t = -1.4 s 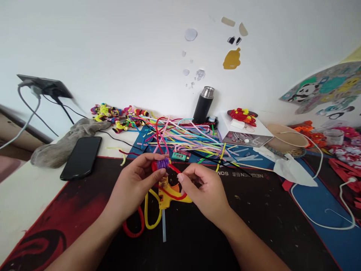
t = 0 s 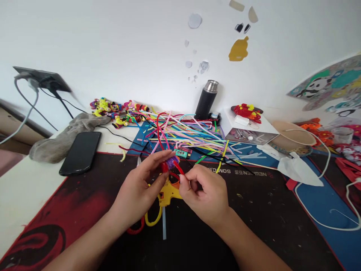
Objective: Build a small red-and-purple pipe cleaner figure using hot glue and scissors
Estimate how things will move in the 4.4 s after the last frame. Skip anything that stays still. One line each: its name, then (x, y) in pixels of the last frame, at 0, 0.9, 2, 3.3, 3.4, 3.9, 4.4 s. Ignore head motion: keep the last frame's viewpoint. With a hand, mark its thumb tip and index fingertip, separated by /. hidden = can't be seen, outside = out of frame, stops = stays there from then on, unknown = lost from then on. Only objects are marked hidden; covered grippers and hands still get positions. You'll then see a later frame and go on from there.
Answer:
left hand: (170, 172)/(172, 153) (176, 172)/(175, 154) (172, 163)/(173, 157) (165, 161)/(167, 152) (165, 160)/(166, 152) (168, 159)/(168, 151) (169, 162)/(170, 151)
right hand: (183, 174)/(188, 189) (179, 177)/(185, 190) (175, 179)/(179, 192) (163, 184)/(166, 187) (165, 182)/(167, 188) (165, 179)/(171, 185) (165, 177)/(172, 184)

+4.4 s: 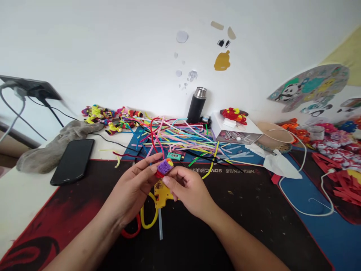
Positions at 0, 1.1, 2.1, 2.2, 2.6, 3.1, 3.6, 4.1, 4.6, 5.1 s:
left hand: (163, 164)/(164, 154) (162, 166)/(165, 156) (162, 168)/(167, 160) (163, 168)/(168, 160) (163, 170)/(170, 162) (163, 171)/(170, 163) (163, 171)/(171, 163) (163, 172)/(171, 163) (162, 170)/(170, 161) (161, 168)/(170, 162)
right hand: (160, 179)/(166, 185) (161, 177)/(165, 182) (162, 177)/(161, 179) (163, 177)/(162, 180) (165, 176)/(166, 182) (166, 175)/(171, 183) (165, 175)/(170, 184) (168, 176)/(174, 188) (166, 175)/(169, 184) (165, 176)/(167, 184)

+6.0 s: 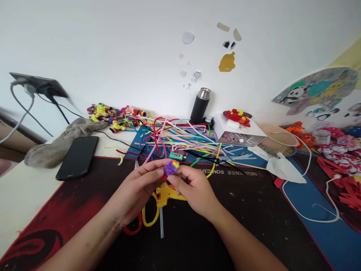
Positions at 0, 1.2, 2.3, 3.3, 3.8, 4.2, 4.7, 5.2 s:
red, purple and yellow pipe cleaner figure: (170, 169) (170, 170) (170, 168) (169, 168) (170, 167) (172, 166) (169, 165) (167, 162)
left hand: (168, 169)/(171, 161) (164, 168)/(172, 162) (169, 171)/(173, 163) (176, 181)/(175, 165) (172, 176)/(172, 160) (173, 176)/(176, 165) (171, 166)/(172, 162) (168, 163)/(166, 163)
right hand: (168, 176)/(171, 184) (168, 176)/(170, 184) (168, 176)/(167, 182) (168, 175)/(173, 185) (170, 173)/(174, 184) (171, 172)/(178, 184) (168, 176)/(166, 180) (170, 173)/(171, 181)

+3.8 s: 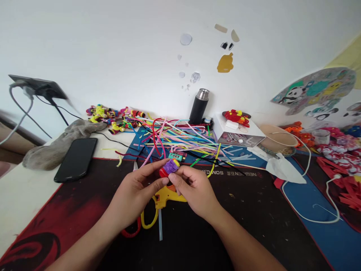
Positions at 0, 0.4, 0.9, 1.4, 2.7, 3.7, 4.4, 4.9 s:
left hand: (170, 178)/(171, 161) (172, 177)/(175, 167) (169, 168)/(170, 164) (166, 165)/(165, 165) (168, 168)/(166, 175) (168, 167)/(169, 178) (162, 170)/(169, 166) (173, 179)/(173, 167)
right hand: (168, 174)/(173, 186) (170, 174)/(177, 186) (166, 177)/(164, 182) (169, 174)/(170, 183) (166, 173)/(176, 185) (168, 172)/(163, 169) (167, 174)/(173, 189) (171, 170)/(169, 184)

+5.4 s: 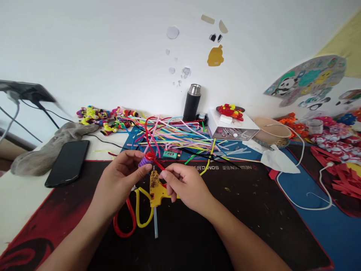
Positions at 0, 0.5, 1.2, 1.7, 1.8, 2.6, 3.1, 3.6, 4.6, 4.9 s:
red, purple and yellow pipe cleaner figure: (148, 159) (149, 160) (153, 165) (159, 172) (159, 175) (168, 185) (165, 182) (155, 166) (156, 167) (157, 169)
left hand: (153, 165)/(144, 157) (152, 164)/(144, 160) (154, 168)/(154, 163) (154, 176)/(160, 170) (158, 177)/(161, 175) (164, 188)/(163, 186) (167, 189)/(157, 183) (160, 168)/(150, 164) (156, 170)/(152, 169) (157, 173)/(156, 172)
right hand: (159, 172)/(161, 181) (161, 173)/(161, 182) (158, 178)/(159, 188) (161, 177)/(163, 187) (162, 176)/(164, 186) (168, 168)/(169, 178) (162, 168)/(171, 180) (160, 173)/(162, 183) stops

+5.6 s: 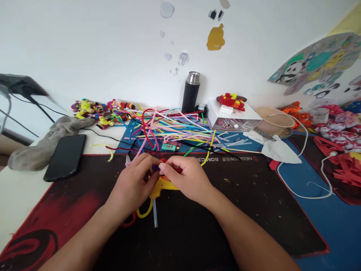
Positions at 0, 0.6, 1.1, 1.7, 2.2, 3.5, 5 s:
red, purple and yellow pipe cleaner figure: (157, 166) (158, 171) (151, 161) (154, 162) (154, 164) (161, 171) (151, 160)
left hand: (158, 168)/(162, 169) (162, 169)/(158, 173) (157, 162)/(146, 162) (158, 164)/(150, 166) (161, 166)/(153, 165) (165, 173)/(160, 171) (155, 162)/(157, 153)
right hand: (159, 165)/(161, 175) (159, 163)/(163, 175) (164, 154)/(164, 156) (158, 165)/(160, 163) (165, 154)/(166, 163) (160, 159)/(166, 167) (161, 155)/(163, 160)

